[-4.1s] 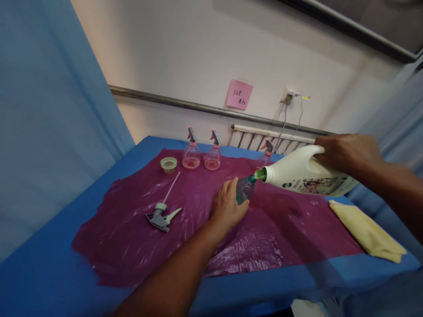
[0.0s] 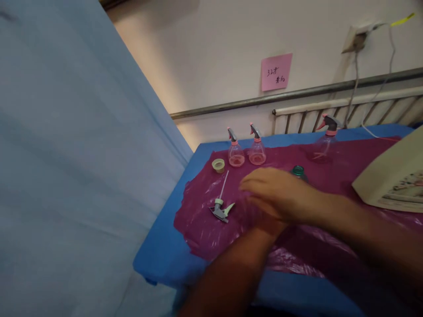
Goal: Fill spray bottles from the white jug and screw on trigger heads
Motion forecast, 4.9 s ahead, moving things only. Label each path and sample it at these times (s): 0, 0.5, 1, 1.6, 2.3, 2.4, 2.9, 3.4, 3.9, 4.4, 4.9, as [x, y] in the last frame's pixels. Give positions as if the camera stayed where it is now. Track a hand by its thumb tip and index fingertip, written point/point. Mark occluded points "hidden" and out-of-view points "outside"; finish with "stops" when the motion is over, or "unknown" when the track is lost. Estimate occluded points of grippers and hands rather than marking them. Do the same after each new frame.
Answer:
grey and pale green trigger head: [220, 212] [215, 213] [288, 128] [311, 129] [305, 159] [304, 159] [306, 159] [303, 159] [301, 160] [298, 159] [294, 155]

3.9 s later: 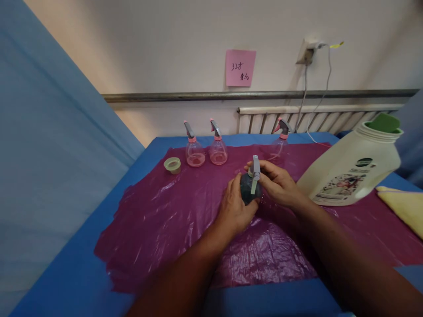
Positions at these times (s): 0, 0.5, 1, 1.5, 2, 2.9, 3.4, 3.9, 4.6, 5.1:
grey and pale green trigger head: [255, 169] [252, 168] [247, 164] [244, 164] [245, 164] [255, 164] [254, 168] stops
right hand: [253, 174]/[247, 168] [251, 174]/[250, 170] [244, 175]/[257, 170] [250, 175]/[243, 165] [250, 173]/[248, 156] [252, 173]/[248, 152] [246, 178]/[251, 156] [247, 177]/[245, 171] [255, 175]/[252, 173] [255, 182]/[250, 170]

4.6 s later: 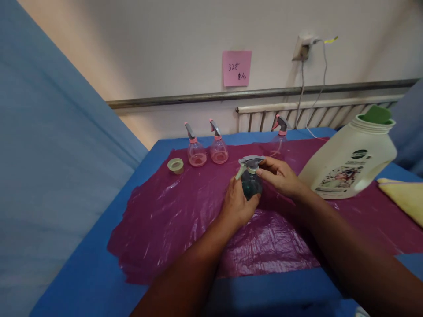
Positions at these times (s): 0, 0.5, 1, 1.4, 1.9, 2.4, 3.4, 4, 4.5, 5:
teal spray bottle: [251, 186] [252, 186] [251, 185] [247, 163] [238, 150] stops
grey and pale green trigger head: [251, 163] [249, 165] [251, 164] [249, 133] [240, 128] stops
clear pink spray bottle: [277, 147] [277, 147] [277, 147] [277, 147] [277, 147] [271, 156] [254, 182] [254, 188] stops
grey and pink trigger head: [281, 124] [281, 124] [281, 124] [281, 124] [281, 124] [273, 120] [261, 151] [258, 159] [256, 162] [260, 169]
left hand: [257, 195]/[249, 170] [257, 196]/[249, 171] [257, 199]/[240, 173] [253, 195]/[246, 175] [253, 196]/[249, 178] [252, 195]/[249, 177] [262, 196]/[244, 171] [262, 197]/[248, 175] stops
right hand: [254, 171]/[251, 169] [254, 177]/[249, 166] [252, 176]/[251, 169] [248, 145]/[256, 145] [237, 136]/[244, 136] [261, 125]/[267, 116] [255, 159]/[259, 156] [251, 175]/[258, 168] [252, 175]/[259, 167] [255, 177]/[256, 168]

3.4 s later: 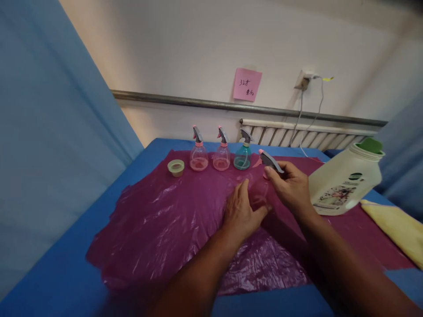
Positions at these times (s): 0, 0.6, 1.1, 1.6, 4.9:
clear pink spray bottle: [262, 191] [257, 198] [256, 199] [256, 199] [251, 190]
grey and pink trigger head: [269, 162] [265, 169] [263, 172] [266, 180] [174, 223]
left hand: [265, 207]/[248, 180] [265, 208]/[253, 184] [264, 208]/[253, 183] [264, 208]/[255, 182] [258, 199]/[243, 178]
right hand: [266, 169]/[267, 167] [259, 184]/[265, 179] [260, 185]/[266, 178] [263, 186]/[263, 178] unknown

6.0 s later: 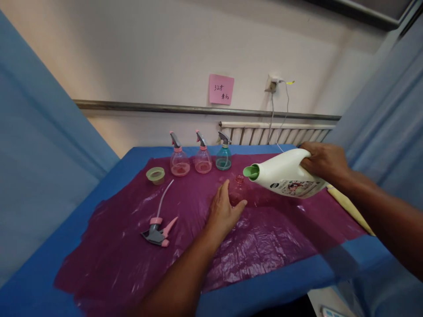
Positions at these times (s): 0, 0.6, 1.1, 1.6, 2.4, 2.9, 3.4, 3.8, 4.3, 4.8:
white jug with green spout: [290, 174] [293, 169] [294, 167] [294, 165] [295, 163] stops
right hand: [301, 156]/[300, 155] [301, 149]/[302, 148] [300, 148]/[302, 146] [300, 145]/[303, 143] [299, 143]/[302, 142] stops

